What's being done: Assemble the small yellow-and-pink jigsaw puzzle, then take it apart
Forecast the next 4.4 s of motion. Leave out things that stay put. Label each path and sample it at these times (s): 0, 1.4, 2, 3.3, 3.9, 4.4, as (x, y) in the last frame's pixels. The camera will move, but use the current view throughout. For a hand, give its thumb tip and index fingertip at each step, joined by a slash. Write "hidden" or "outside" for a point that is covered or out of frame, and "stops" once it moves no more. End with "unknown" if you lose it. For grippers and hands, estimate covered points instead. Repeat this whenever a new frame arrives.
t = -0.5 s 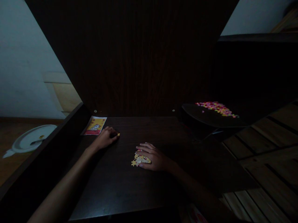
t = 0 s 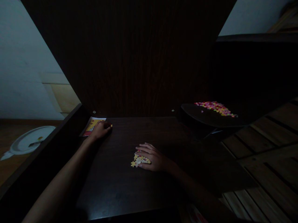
yellow puzzle piece: (133, 164) (130, 160) (115, 125) stops
left hand: (113, 127)/(111, 129) (129, 162)/(130, 160) (115, 125)/(114, 126) (113, 126)/(114, 126) (128, 146)/(130, 143) (135, 159)/(137, 156)

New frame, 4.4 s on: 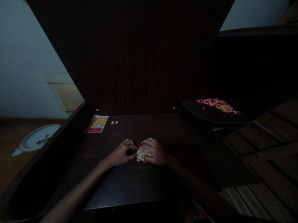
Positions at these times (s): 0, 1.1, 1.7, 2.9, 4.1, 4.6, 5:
pink patterned puzzle piece: hidden (127, 142) (120, 123) hidden (120, 122) stops
left hand: (137, 155)/(139, 151) (128, 144)/(127, 142) (122, 123)/(122, 122) (119, 123)/(120, 123) (144, 162)/(143, 158) (139, 155)/(139, 159) (126, 129)/(127, 130)

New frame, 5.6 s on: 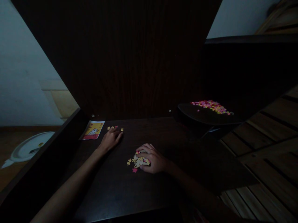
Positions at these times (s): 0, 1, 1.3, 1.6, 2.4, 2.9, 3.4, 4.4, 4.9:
pink puzzle piece: (135, 170) (135, 170) (135, 170) (135, 170) (135, 170) (135, 171) (121, 151) (106, 130) (105, 129)
left hand: (122, 132)/(122, 133) (121, 132)/(120, 128) (121, 132)/(120, 127) (120, 132)/(120, 128) (124, 144)/(126, 141) (135, 172)/(136, 172) (118, 153)/(119, 155) (104, 132)/(106, 130) (104, 131)/(106, 128)

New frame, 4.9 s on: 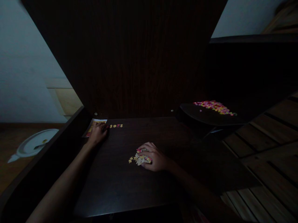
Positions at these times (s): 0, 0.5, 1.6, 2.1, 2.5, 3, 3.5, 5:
pink puzzle piece: hidden hidden hidden (132, 163) (120, 148) (106, 131) hidden (106, 131)
left hand: (107, 129)/(108, 127) (106, 131)/(109, 129) (139, 166)/(138, 164) (135, 166)/(135, 163) (120, 150)/(121, 149) (106, 132)/(107, 130) (105, 131)/(106, 132) (139, 163)/(141, 162)

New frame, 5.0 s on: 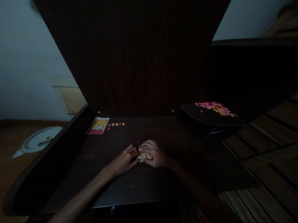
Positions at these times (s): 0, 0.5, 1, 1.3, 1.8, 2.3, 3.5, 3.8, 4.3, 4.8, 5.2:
yellow puzzle piece: hidden (127, 141) (114, 131) (114, 130) stops
yellow puzzle piece: hidden hidden hidden hidden (135, 157) (135, 157) (133, 159) (122, 138) (117, 128) stops
left hand: (140, 160)/(142, 159) (125, 141)/(125, 144) (113, 130)/(113, 132) (110, 131)/(111, 131) (112, 135)/(113, 132) (112, 135)/(114, 132) (133, 161)/(135, 160) (122, 139)/(121, 139) (117, 129)/(115, 130) (117, 129)/(115, 129) (125, 143)/(125, 142)

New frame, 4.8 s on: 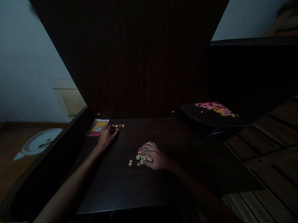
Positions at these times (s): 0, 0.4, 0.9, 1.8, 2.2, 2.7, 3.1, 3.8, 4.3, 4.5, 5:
pink puzzle piece: hidden hidden hidden hidden hidden (136, 158) (133, 147) (121, 135) (120, 130) stops
left hand: (117, 130)/(115, 130) (124, 145)/(124, 144) (137, 160)/(138, 159) (134, 156)/(134, 160) (129, 157)/(130, 157) (135, 160)/(137, 159) (131, 147)/(131, 150) (122, 139)/(122, 138) (123, 136)/(123, 133) (124, 136)/(123, 133) (132, 155)/(135, 151)
right hand: (144, 163)/(139, 157) (143, 163)/(139, 157) (143, 163)/(139, 157) (140, 162)/(138, 159) (140, 164)/(138, 161) (139, 158)/(138, 160) (140, 154)/(138, 152) (141, 156)/(140, 157) (140, 165)/(138, 161) (140, 167)/(137, 162) (139, 162)/(139, 162)

